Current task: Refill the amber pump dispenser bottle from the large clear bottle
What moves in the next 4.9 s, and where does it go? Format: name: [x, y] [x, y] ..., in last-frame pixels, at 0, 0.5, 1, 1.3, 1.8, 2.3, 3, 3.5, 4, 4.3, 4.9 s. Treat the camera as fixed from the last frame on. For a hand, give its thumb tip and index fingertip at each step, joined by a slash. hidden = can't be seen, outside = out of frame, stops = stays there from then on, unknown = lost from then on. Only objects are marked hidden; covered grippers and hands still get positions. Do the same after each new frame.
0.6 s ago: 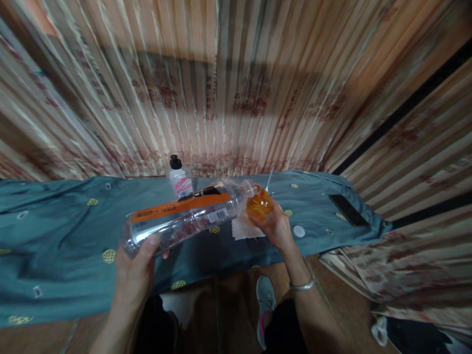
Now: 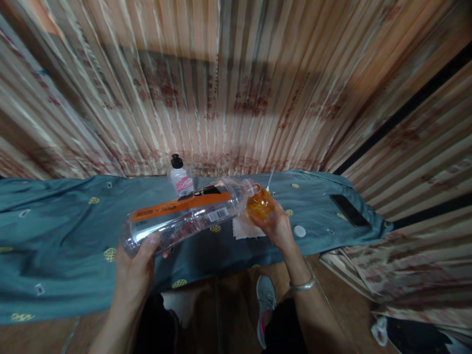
large clear bottle with orange label: [187, 217] [187, 217] [186, 217] [188, 217] [189, 216] [190, 216] [192, 215] [197, 211] [199, 208] [203, 207] [209, 199]
left hand: [164, 229]/[155, 214] [163, 229]/[156, 215] [164, 229]/[152, 216] [165, 228]/[152, 217] [164, 229]/[156, 216] [166, 228]/[158, 214] [168, 226]/[159, 213] [173, 219]/[166, 213] [179, 216]/[170, 211] [181, 218]/[172, 212] [188, 207]/[180, 203]

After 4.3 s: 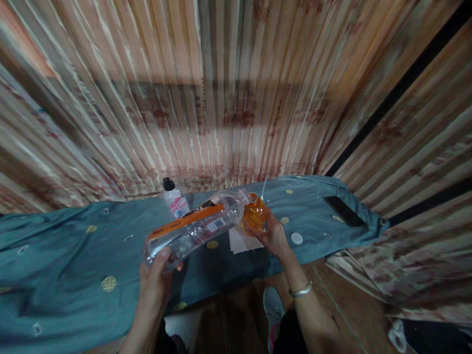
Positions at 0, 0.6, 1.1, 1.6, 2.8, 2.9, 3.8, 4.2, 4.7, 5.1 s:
large clear bottle with orange label: [196, 228] [202, 220] [199, 225] [195, 230] [189, 229] stops
left hand: [174, 244]/[167, 237] [180, 231]/[174, 226] [178, 236]/[172, 229] [172, 243]/[165, 232] [179, 255]/[163, 231] [177, 252]/[161, 232] [175, 252]/[156, 233] [176, 252]/[157, 237] [177, 252]/[159, 235] [176, 252]/[159, 239]

